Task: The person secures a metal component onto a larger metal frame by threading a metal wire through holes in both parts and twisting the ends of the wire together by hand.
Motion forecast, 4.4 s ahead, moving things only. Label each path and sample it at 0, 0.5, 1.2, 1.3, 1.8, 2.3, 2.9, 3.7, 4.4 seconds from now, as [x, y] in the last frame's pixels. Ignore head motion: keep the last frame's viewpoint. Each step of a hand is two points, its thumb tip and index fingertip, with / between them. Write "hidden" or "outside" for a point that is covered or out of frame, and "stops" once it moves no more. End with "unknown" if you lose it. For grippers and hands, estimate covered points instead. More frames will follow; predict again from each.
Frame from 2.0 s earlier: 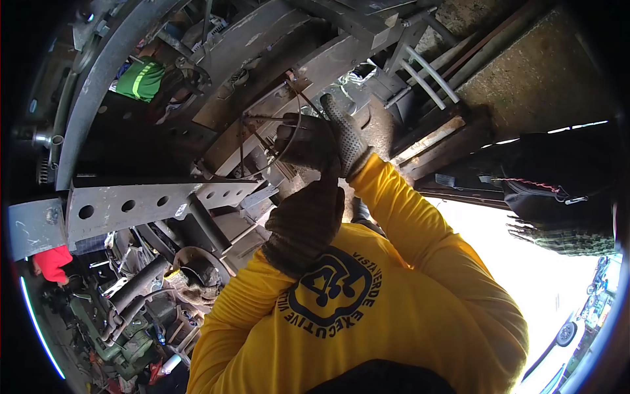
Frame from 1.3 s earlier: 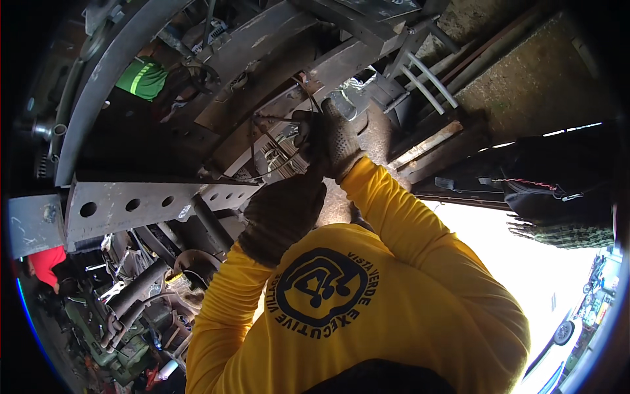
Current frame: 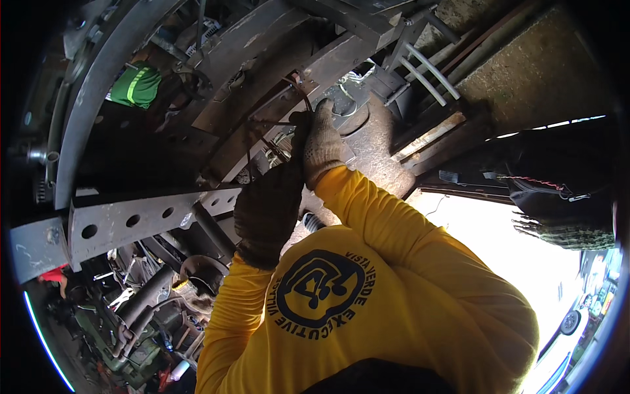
thin rusty metal rod: [310, 111] [313, 106] [306, 110] [308, 108] [307, 104] [306, 101] [306, 100] [302, 95] [302, 94]
left hand: [296, 181]/[294, 161] [311, 178]/[313, 151] [292, 176]/[300, 145] [306, 169]/[308, 138] [291, 166]/[297, 140] [304, 160]/[307, 134] [302, 158]/[302, 139] [308, 150]/[304, 136] [303, 153]/[299, 139]
right hand: [332, 99]/[292, 115] [325, 92]/[288, 113] [314, 120]/[290, 117] [321, 117]/[290, 116] [313, 121]/[294, 116] [318, 116]/[290, 115] [316, 116]/[291, 115] [315, 116]/[289, 117] [309, 119]/[291, 116]

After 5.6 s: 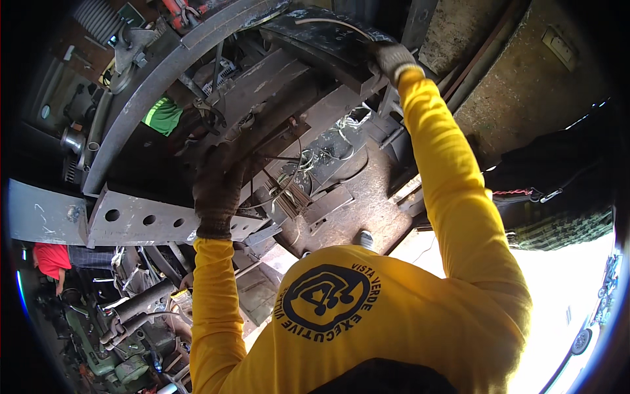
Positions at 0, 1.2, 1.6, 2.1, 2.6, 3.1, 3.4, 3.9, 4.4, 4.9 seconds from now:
thin rusty metal rod: [343, 24] hidden hidden hidden hidden hidden [347, 39] stops
thin rusty metal rod: hidden hidden hidden [291, 211] [299, 226] [340, 206] [359, 184] [379, 195] [340, 159] [341, 160]
left hand: [238, 162]/[225, 145] [216, 182]/[217, 171] [189, 206]/[190, 194] [184, 207]/[185, 195] [200, 194]/[197, 181] [231, 164]/[225, 155] [336, 177]/[344, 157] [366, 184]/[373, 170] [241, 162]/[234, 154] [240, 164]/[236, 160]
right hand: [367, 54]/[368, 50] [321, 220]/[323, 220] [294, 226]/[302, 230] [296, 220]/[296, 223] [314, 243]/[316, 244] [371, 266]/[371, 261] [387, 263]/[388, 262] [394, 206]/[379, 182] [356, 177]/[344, 160] [355, 178]/[345, 161]

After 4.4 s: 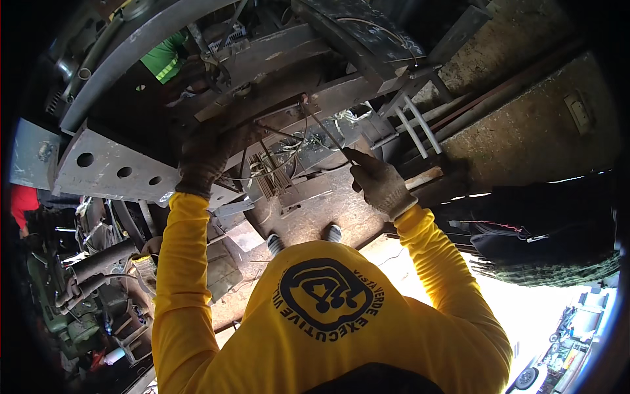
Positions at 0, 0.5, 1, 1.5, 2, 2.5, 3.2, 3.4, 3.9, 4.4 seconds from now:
thin rusty metal rod: [343, 150] [343, 151] [343, 150] [339, 151] [341, 153] [341, 155] [341, 156] [340, 155] [336, 158] [314, 161]
right hand: [355, 171]/[347, 151] [353, 173]/[347, 153] [353, 174]/[346, 156] [357, 181]/[342, 159] [354, 183]/[343, 161] [351, 185]/[342, 166] [352, 192]/[350, 181] [350, 191]/[347, 177] [350, 169]/[336, 164] [317, 168]/[299, 165]

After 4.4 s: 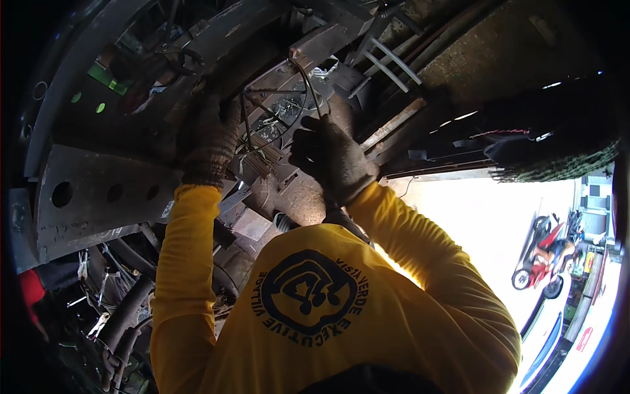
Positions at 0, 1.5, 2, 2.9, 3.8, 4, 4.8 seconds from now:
thin rusty metal rod: [319, 112] [315, 100] [312, 103] [306, 95] [302, 82] [302, 80] [296, 75]
left hand: [233, 101]/[219, 97] [239, 101]/[227, 87] [240, 99]/[228, 87] [237, 100]/[230, 89] [238, 99]/[230, 90] [238, 101]/[229, 90] [234, 103]/[223, 97]
right hand: [327, 118]/[304, 122] [310, 126]/[294, 113] [317, 127]/[299, 128] [303, 129]/[290, 119] [299, 118]/[290, 108] [310, 107]/[289, 116] [293, 112]/[283, 115]

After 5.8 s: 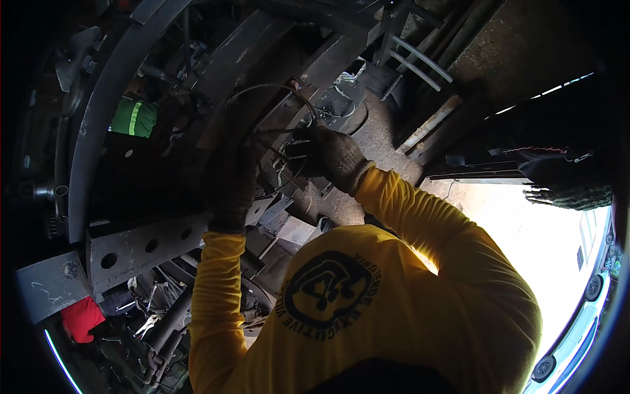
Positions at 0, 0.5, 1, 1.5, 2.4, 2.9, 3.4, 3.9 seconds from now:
thin rusty metal rod: [298, 95] [300, 100] [326, 128] [355, 153] [351, 142] [353, 141] [353, 144] [344, 132]
left hand: [251, 146]/[242, 136] [254, 160]/[243, 147] [277, 155]/[266, 135] [341, 177]/[342, 168] [372, 199]/[358, 157] [371, 193]/[364, 171] [371, 201]/[363, 170] [370, 200]/[360, 159]
right hand: [317, 121]/[295, 138] [314, 125]/[294, 140] [325, 156]/[320, 151] [361, 197]/[360, 162] [357, 175]/[348, 168] [362, 168]/[347, 160] [361, 155]/[344, 156] [350, 132]/[330, 141]

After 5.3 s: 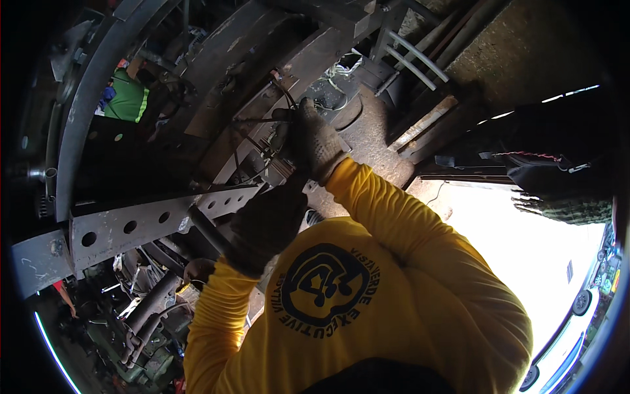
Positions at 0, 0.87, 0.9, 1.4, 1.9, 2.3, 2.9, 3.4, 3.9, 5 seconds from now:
left hand: [301, 198]/[304, 169] [306, 177]/[301, 153] [309, 173]/[304, 149] [289, 172]/[287, 149] [306, 158]/[298, 127] [311, 159]/[302, 128] [285, 160]/[287, 132] [303, 145]/[297, 117] [306, 150]/[301, 121] [298, 153]/[292, 125]
right hand: [309, 95]/[275, 113] [302, 81]/[268, 104] [303, 80]/[269, 102] [306, 85]/[270, 108] [311, 100]/[278, 114] [310, 109]/[281, 115] [296, 113]/[276, 116] [301, 108]/[276, 115] [303, 116]/[281, 116] [299, 111]/[279, 114]

